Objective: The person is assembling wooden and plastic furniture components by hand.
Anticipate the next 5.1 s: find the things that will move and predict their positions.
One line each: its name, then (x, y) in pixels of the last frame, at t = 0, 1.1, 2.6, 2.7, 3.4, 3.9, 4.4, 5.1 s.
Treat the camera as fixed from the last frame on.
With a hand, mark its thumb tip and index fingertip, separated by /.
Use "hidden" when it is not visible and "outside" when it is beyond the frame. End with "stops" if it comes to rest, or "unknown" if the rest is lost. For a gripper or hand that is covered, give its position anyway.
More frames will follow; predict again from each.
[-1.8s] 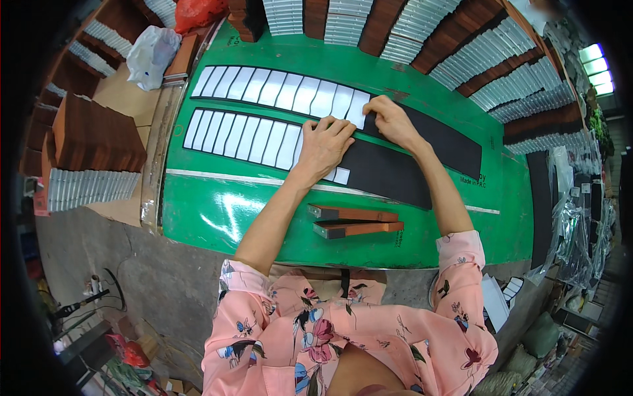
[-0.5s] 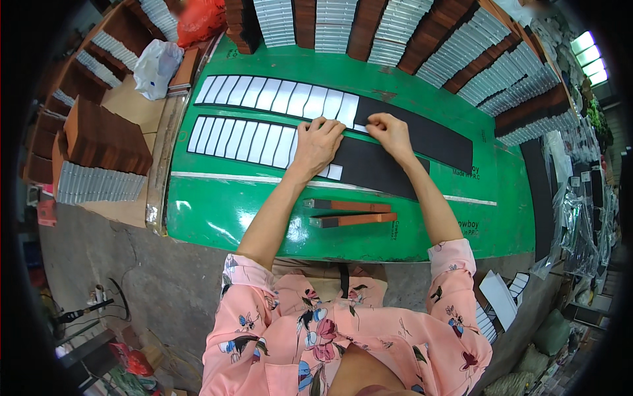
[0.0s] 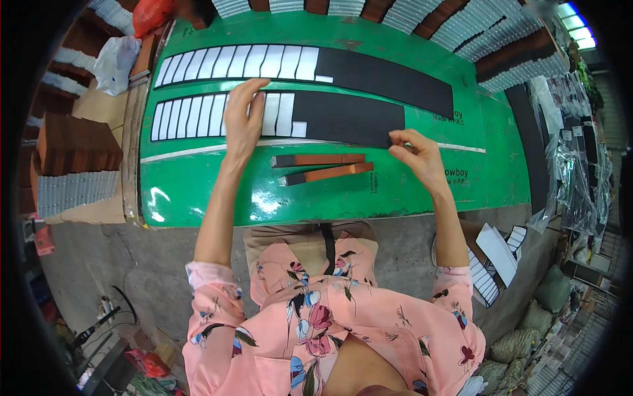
brown wooden furniture leg with metal end: (326, 174) (312, 185) (315, 182) (314, 182) (310, 181) stops
small black adhesive pad: (395, 139) (355, 186) stops
small black adhesive pad: (325, 72) (325, 72) (325, 72) (325, 72) (322, 73) (353, 69) (363, 158) (353, 159)
left hand: (262, 98)/(267, 85) (331, 208)/(339, 188) (333, 207)/(346, 189) (334, 207)/(349, 191) unknown
right hand: (389, 149)/(389, 136) (364, 194)/(363, 182) (366, 194)/(367, 178) (369, 189)/(369, 174) (332, 78)/(331, 77) (360, 68)/(351, 71) (371, 163)/(370, 151) (363, 165)/(362, 154)

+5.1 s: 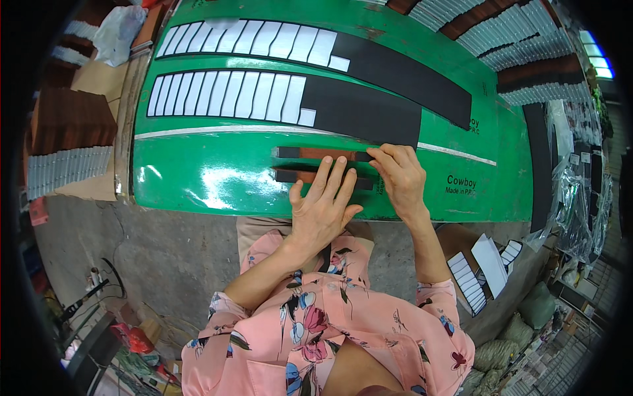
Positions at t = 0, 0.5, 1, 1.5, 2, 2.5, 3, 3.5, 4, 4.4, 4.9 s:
brown wooden furniture leg with metal end: (313, 177) (313, 177) (313, 177) (313, 177) (327, 172) (363, 195) (473, 169) (471, 168) (467, 161) (476, 168) (475, 175)
brown wooden furniture leg with metal end: (324, 153) (323, 153) (325, 154) (327, 154) (327, 155) (366, 176) (479, 165) (477, 165) (474, 160) (482, 164) (483, 173)
small black adhesive pad: (365, 183) (365, 183) (365, 183) (365, 183) (365, 169) (402, 185) hidden hidden hidden hidden hidden
small black adhesive pad: (364, 156) (362, 156) (365, 156) (367, 158) (366, 161) (410, 183) hidden hidden hidden hidden hidden
right hand: (373, 163)/(373, 151) (371, 163)/(372, 151) (371, 166)/(373, 150) (368, 180)/(376, 147) (356, 181)/(377, 141) (398, 194)/(397, 176) (492, 191)/(486, 184) (489, 191)/(481, 186) (457, 182)/(484, 159) (469, 180)/(491, 167) (466, 143)/(484, 132)

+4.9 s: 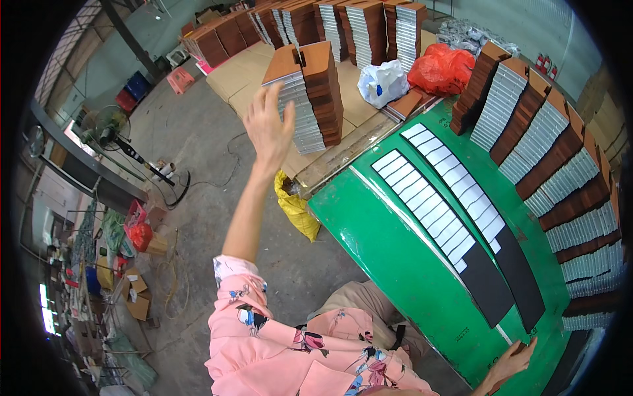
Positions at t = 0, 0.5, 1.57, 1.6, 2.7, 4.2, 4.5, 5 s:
brown wooden furniture leg with metal end: hidden hidden (281, 75) (300, 88) (448, 291) stops
brown wooden furniture leg with metal end: (283, 63) (288, 57) (272, 69) (291, 80) (434, 302) stops
small black adhesive pad: hidden hidden (470, 260) (470, 260) (466, 260) (470, 269) (447, 277) (444, 276)
left hand: (293, 107)/(285, 86) (316, 77)/(291, 60) (248, 81)/(256, 76) (263, 95)/(272, 88) (427, 288)/(438, 278) (432, 283)/(440, 269) stops
right hand: (520, 342)/(535, 339) (497, 336)/(505, 326) (484, 330)/(489, 324) (481, 327)/(487, 320) (463, 266)/(470, 261) (466, 275)/(468, 268) (446, 286)/(452, 276) (443, 285)/(450, 276)

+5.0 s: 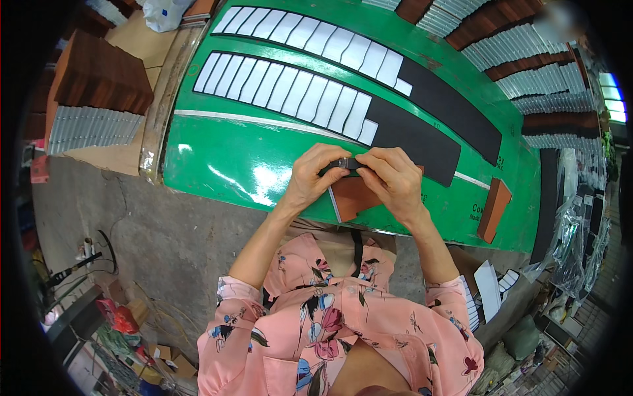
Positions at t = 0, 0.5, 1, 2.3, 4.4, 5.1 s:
small black adhesive pad: (355, 163) (355, 163) (356, 164) (367, 160) (355, 163) (352, 166)
right hand: (362, 170)/(363, 158) (361, 170)/(363, 158) (363, 171)/(367, 156) (373, 170)/(379, 160) (364, 171)/(368, 159) (404, 120)/(402, 112)

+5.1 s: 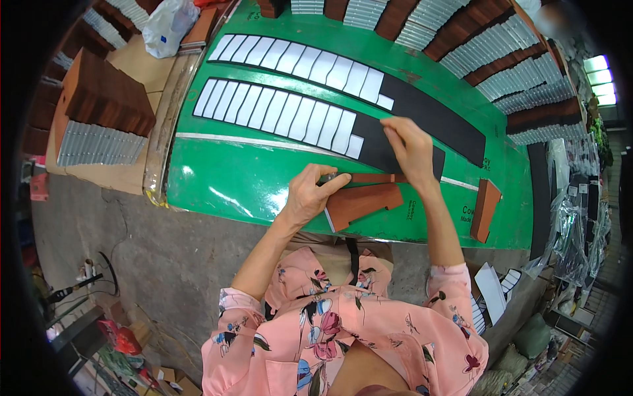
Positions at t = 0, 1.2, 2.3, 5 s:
brown wooden furniture leg with metal end: (363, 203) (363, 203) (374, 212) (353, 214)
small black adhesive pad: (360, 132) (360, 129) (418, 212) (348, 211)
left hand: (332, 184)/(346, 175) (311, 160)/(317, 156) (323, 215)/(329, 205) (342, 218)/(339, 201)
right hand: (387, 132)/(385, 125) (370, 134)/(369, 134) (418, 214)/(415, 216) (354, 219)/(354, 204)

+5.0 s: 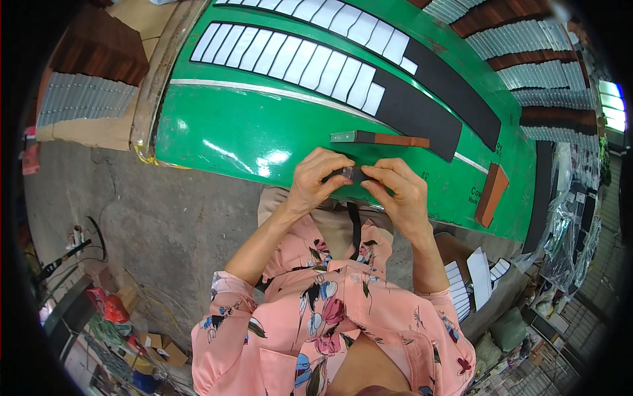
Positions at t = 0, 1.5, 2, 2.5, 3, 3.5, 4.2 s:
brown wooden furniture leg with metal end: (372, 179) (374, 164) (379, 171) (377, 164) (375, 163) (373, 163) (384, 166)
small black adhesive pad: (360, 175) (346, 156) (347, 156) (348, 155) (350, 155) (344, 155) (351, 157)
small black adhesive pad: hidden (423, 58) (417, 61) (412, 63) (408, 65) (438, 126) (405, 208)
left hand: (350, 182)/(350, 163) (328, 160)/(335, 144) (345, 167)/(345, 151) (354, 162)/(352, 149) (335, 159)/(335, 143) (329, 160)/(330, 144) (397, 217)/(394, 199)
right hand: (365, 185)/(368, 168) (455, 142)/(450, 136) (418, 63)/(418, 61) (433, 57)/(430, 54) (416, 68)/(407, 57) (442, 126)/(440, 123) (408, 213)/(416, 208)

